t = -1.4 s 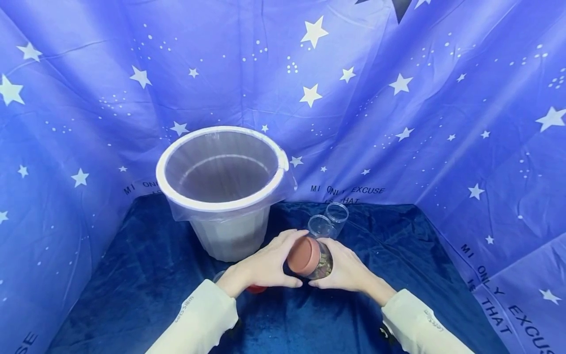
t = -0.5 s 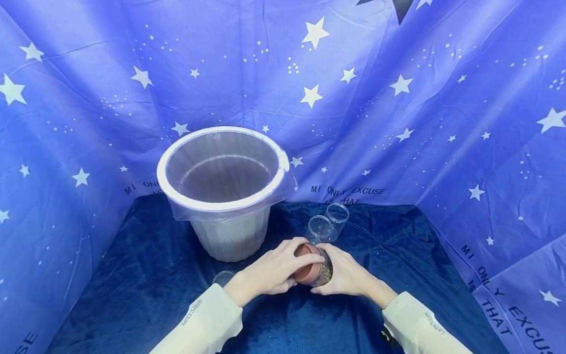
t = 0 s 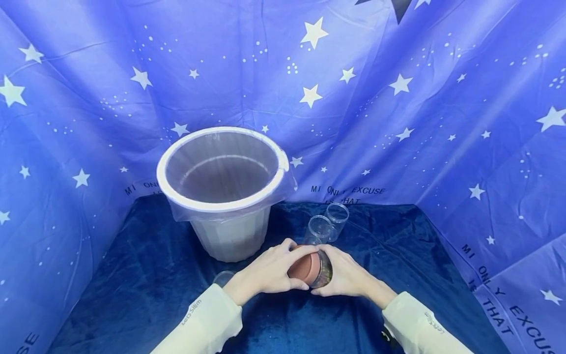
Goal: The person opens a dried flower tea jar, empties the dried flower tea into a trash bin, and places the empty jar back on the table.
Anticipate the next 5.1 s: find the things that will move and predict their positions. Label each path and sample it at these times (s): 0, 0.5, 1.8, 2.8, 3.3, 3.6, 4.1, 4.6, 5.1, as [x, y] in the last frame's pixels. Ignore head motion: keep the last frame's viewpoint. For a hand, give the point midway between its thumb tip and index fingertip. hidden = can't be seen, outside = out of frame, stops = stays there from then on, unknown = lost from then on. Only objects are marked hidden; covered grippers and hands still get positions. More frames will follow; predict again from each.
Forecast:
clear plastic tea jar: [321, 268] [320, 267] [323, 268] [323, 271] [323, 271] [323, 270] [325, 261] [327, 259] [332, 253]
salmon-brown jar lid: [305, 265] [304, 264] [307, 264] [307, 267] [307, 267] [306, 266] [303, 256] [297, 248] [292, 248]
dried flower tea: [324, 276] [323, 275] [326, 275] [326, 278] [326, 278] [326, 277] [331, 269] [333, 266] [337, 259]
left hand: [320, 267] [319, 258] [319, 265] [319, 275] [321, 269] [321, 266] [319, 257] [312, 248] [306, 247]
right hand: [320, 271] [319, 271] [321, 270] [321, 272] [321, 273] [322, 272] [325, 265] [333, 262] [339, 256]

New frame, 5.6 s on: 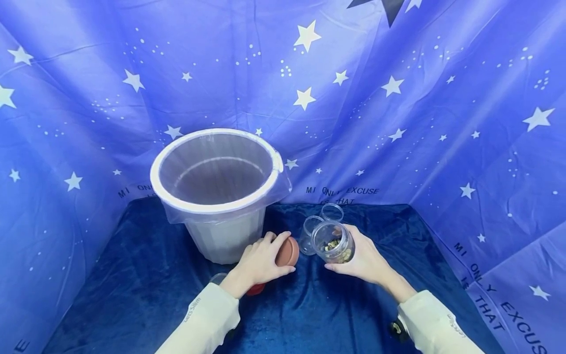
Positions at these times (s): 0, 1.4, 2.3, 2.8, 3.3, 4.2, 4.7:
clear plastic tea jar: [333, 243] [334, 242] [334, 243] [334, 243] [335, 240] [336, 237] [339, 228]
salmon-brown jar lid: [286, 253] [285, 261] [285, 265] stops
dried flower tea: [337, 250] [338, 249] [337, 250] [338, 250] [339, 246] [338, 243] [341, 236]
left hand: [299, 251] [297, 264] [299, 268] [298, 271] [297, 273] [303, 258] [303, 243]
right hand: [340, 246] [340, 245] [340, 247] [341, 247] [341, 244] [342, 239] [343, 232]

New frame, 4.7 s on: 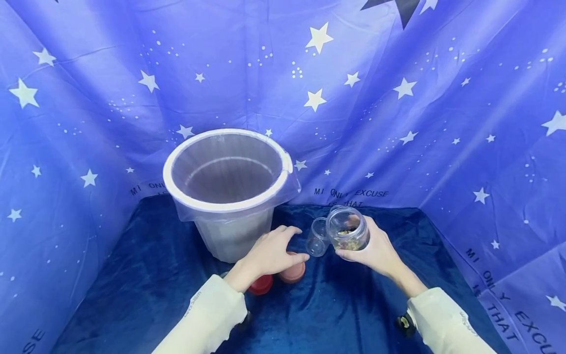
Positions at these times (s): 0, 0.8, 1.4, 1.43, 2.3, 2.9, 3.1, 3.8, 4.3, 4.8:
clear plastic tea jar: [348, 230] [352, 213] [347, 205] [348, 205] [340, 197] [341, 196] [343, 195] [341, 185] [339, 155] [325, 147]
dried flower tea: [349, 238] [352, 223] [348, 215] [348, 215] [343, 208] [342, 207] [345, 206] [344, 196] [346, 166] [335, 155]
left hand: [312, 244] [300, 227] [268, 193] [265, 191] [189, 160] [180, 159] [178, 160] [177, 169] stops
right hand: [351, 234] [355, 216] [351, 209] [351, 208] [346, 202] [345, 202] [347, 201] [346, 188] [347, 159] [336, 150]

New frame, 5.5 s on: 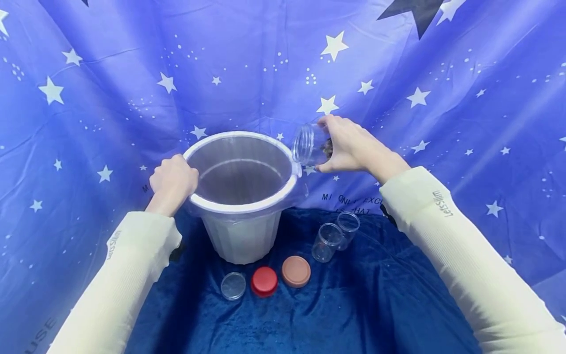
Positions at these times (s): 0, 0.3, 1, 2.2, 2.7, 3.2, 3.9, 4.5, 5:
clear plastic tea jar: [315, 146] [309, 145] [298, 148] [288, 153] [281, 157] [282, 155] [288, 151] [279, 156] [274, 163]
dried flower tea: [326, 150] [316, 153] [303, 154] [294, 158] [288, 162] [289, 161] [297, 156] [289, 160] [282, 172]
right hand: [327, 145] [320, 143] [308, 146] [301, 143] [292, 152] [293, 153] [302, 147] [292, 149] [283, 154]

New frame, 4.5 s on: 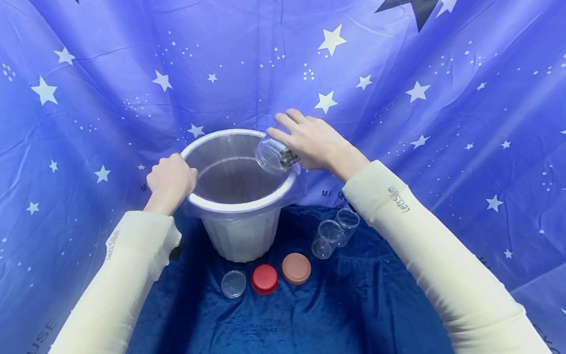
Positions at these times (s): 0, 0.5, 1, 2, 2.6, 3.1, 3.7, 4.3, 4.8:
clear plastic tea jar: [277, 153] [272, 161] [271, 162] [274, 155] [269, 164] [269, 171] [270, 166] [271, 156] [288, 146]
dried flower tea: [287, 157] [281, 170] hidden hidden hidden hidden hidden hidden hidden
right hand: [290, 146] [280, 151] [281, 151] [286, 143] [274, 153] [267, 164] [272, 157] [286, 149] [303, 137]

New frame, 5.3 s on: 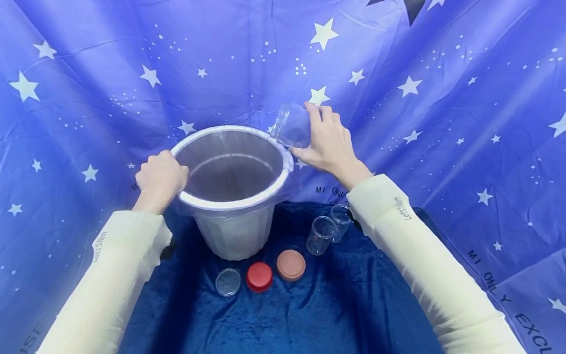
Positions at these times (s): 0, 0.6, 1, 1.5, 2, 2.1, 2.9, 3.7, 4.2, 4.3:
clear plastic tea jar: [294, 126] [316, 119] [336, 129] [353, 141] [370, 155] [373, 157] [383, 182] [380, 208] [375, 218] [373, 220]
right hand: [305, 125] [328, 121] [347, 127] [364, 138] [380, 151] [383, 153] [395, 178] [392, 204] [386, 215] [384, 218]

